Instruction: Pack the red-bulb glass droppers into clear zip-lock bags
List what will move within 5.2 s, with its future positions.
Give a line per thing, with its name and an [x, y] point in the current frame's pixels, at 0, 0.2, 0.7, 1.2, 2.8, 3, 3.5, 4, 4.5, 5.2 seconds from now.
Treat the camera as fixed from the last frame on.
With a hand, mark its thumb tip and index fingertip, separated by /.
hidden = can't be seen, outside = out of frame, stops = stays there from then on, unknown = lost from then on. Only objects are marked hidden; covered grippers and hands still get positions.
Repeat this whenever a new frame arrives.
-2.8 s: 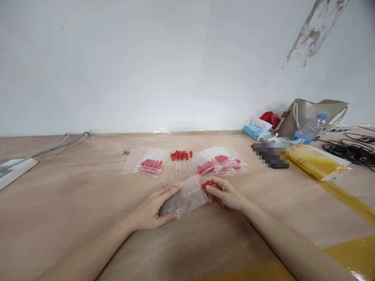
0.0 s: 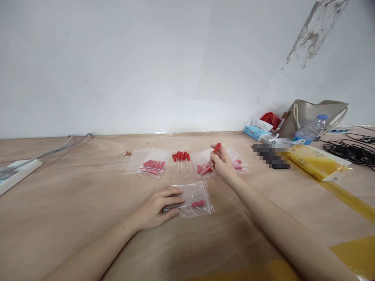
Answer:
red-bulb glass dropper: [212, 157] [224, 174] [208, 188] [193, 201] [190, 203] stops
red-bulb glass dropper: hidden hidden hidden hidden [192, 157] [199, 155] [218, 177] [194, 197] [189, 197] [188, 197]
red-bulb glass dropper: hidden hidden hidden hidden hidden [190, 161] [190, 161] [190, 161] [190, 161] [206, 167]
left hand: [178, 211]/[186, 201] [178, 211]/[186, 201] [179, 211]/[184, 190] [180, 212]/[185, 190] [179, 211]/[188, 201] [179, 211]/[188, 201] [179, 211]/[188, 200] [179, 211]/[185, 189] [179, 211]/[187, 195] [180, 210]/[188, 195]
right hand: [215, 157]/[216, 149] [224, 172]/[230, 159] [215, 182]/[217, 179] [206, 199]/[201, 194] [189, 159]/[188, 153] [198, 156]/[200, 144] [217, 175]/[226, 166] [205, 193]/[206, 190] [205, 171]/[202, 173] unknown

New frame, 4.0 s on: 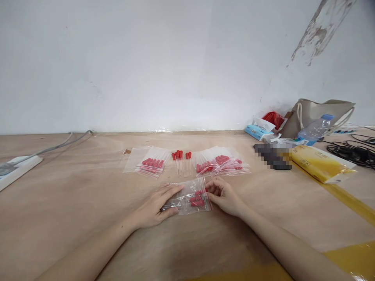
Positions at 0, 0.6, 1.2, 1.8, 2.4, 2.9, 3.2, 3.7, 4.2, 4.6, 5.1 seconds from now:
red-bulb glass dropper: [190, 160] [190, 160] [206, 166] [224, 173] [201, 185] [190, 190] [187, 194] stops
red-bulb glass dropper: [187, 161] [187, 161] [187, 161] [187, 161] [187, 161] [187, 161] [187, 161] [187, 161] [192, 151] [221, 173] [212, 179]
right hand: [205, 192]/[206, 190] [205, 171]/[201, 172] unknown

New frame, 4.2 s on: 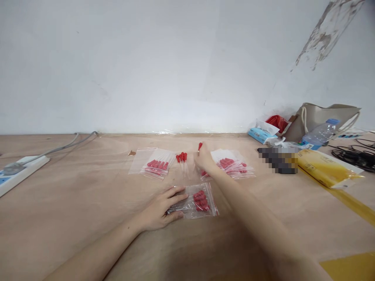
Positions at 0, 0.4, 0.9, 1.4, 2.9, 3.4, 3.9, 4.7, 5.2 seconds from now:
clear zip-lock bag: [192, 201] [192, 201] [193, 201] [193, 201] [212, 184] [202, 164] stops
clear zip-lock bag: [139, 162] [139, 162] [139, 162] [139, 162] [139, 162] [139, 162] [140, 162] [156, 162] [189, 199]
red-bulb glass dropper: [195, 209] [194, 208] [195, 211] [195, 211] [211, 191] hidden hidden hidden hidden
red-bulb glass dropper: [193, 205] [193, 204] [194, 206] [194, 206] [209, 187] hidden hidden hidden hidden
red-bulb glass dropper: [192, 201] [192, 200] [193, 201] [193, 202] [208, 183] hidden hidden hidden hidden
red-bulb glass dropper: [191, 197] [191, 196] [193, 197] [192, 198] [207, 179] hidden hidden hidden hidden
red-bulb glass dropper: [198, 154] [228, 176] [219, 182] [207, 190] [209, 177] hidden hidden hidden hidden
red-bulb glass dropper: hidden hidden hidden hidden hidden hidden hidden [205, 154] [224, 179]
left hand: [181, 213]/[189, 196] [181, 213]/[189, 195] [181, 212]/[189, 195] [182, 212]/[188, 189] [177, 197]/[179, 179] [166, 182]/[167, 172] [137, 169]/[138, 169] [149, 169]/[156, 168] [178, 201]/[185, 192]
right hand: [196, 154]/[197, 147] [227, 171]/[235, 165] [217, 178]/[225, 173] [212, 188]/[215, 185] [224, 172]/[226, 175] [205, 165]/[212, 167] [196, 166]/[194, 166] [202, 156]/[210, 143] [224, 176]/[231, 166]

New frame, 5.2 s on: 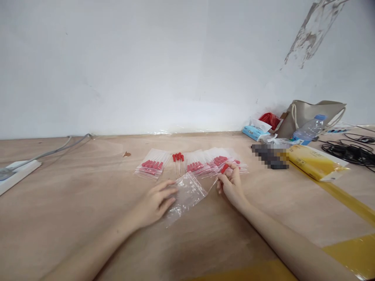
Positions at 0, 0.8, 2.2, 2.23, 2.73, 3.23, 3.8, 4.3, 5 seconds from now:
red-bulb glass dropper: [219, 177] [216, 177] [193, 199] [193, 199] [194, 206] stops
red-bulb glass dropper: hidden hidden hidden hidden hidden [183, 163] [183, 163] [196, 169] [219, 180]
left hand: [173, 200]/[180, 191] [185, 220]/[194, 203] [178, 213]/[184, 195] [178, 213]/[185, 195] [178, 213]/[186, 200] [178, 215]/[186, 202] [178, 210]/[187, 203] [178, 212]/[188, 203] [179, 215]/[187, 201]
right hand: [218, 174]/[225, 165] [216, 175]/[225, 170] [207, 196]/[201, 195] [208, 197]/[202, 196] [208, 206]/[205, 204] [206, 197]/[208, 195] [182, 163]/[183, 161] unknown

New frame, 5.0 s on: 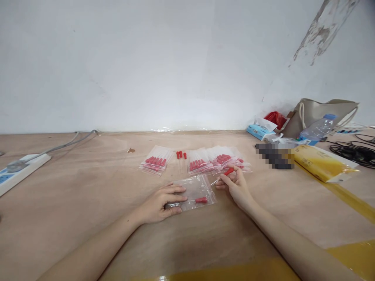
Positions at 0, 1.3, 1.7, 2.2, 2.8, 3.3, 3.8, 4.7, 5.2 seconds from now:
red-bulb glass dropper: [221, 177] [192, 195] [191, 194] [191, 195] stops
red-bulb glass dropper: [185, 161] [185, 161] [185, 161] [186, 160] [212, 163] [225, 175] [216, 180] [191, 192] [192, 194]
left hand: [181, 211]/[189, 197] [182, 211]/[189, 190] [182, 211]/[190, 193] [181, 207]/[190, 195] [180, 206]/[189, 196] [180, 206]/[189, 196] [181, 207]/[189, 191] [181, 207]/[189, 192] [181, 204]/[186, 199]
right hand: [221, 175]/[226, 166] [208, 190]/[206, 192] [209, 172]/[206, 172] [184, 158]/[185, 157] [210, 157]/[207, 154] [224, 172]/[231, 166] [220, 177]/[221, 173] [212, 181]/[207, 178] [184, 160]/[185, 156]

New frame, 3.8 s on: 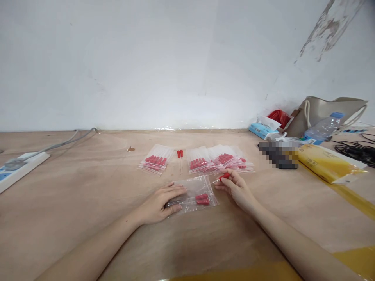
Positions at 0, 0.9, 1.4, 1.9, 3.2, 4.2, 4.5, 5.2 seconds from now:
red-bulb glass dropper: [218, 180] [192, 192] [193, 195] stops
red-bulb glass dropper: [182, 159] [182, 159] [182, 159] [186, 156] [206, 185] [192, 191] stops
red-bulb glass dropper: [179, 159] [179, 159] [179, 159] [179, 159] [179, 159] [179, 159] [179, 157] [224, 175]
left hand: [181, 207]/[190, 191] [181, 208]/[190, 192] [181, 204]/[186, 199] [181, 209]/[190, 196] [182, 208]/[189, 187] [182, 209]/[190, 191] stops
right hand: [222, 177]/[223, 173] [214, 181]/[209, 178] [185, 159]/[186, 155] [183, 153]/[186, 148] [211, 187]/[211, 182] [183, 164]/[184, 155] [179, 160]/[180, 148] [222, 168]/[229, 163]

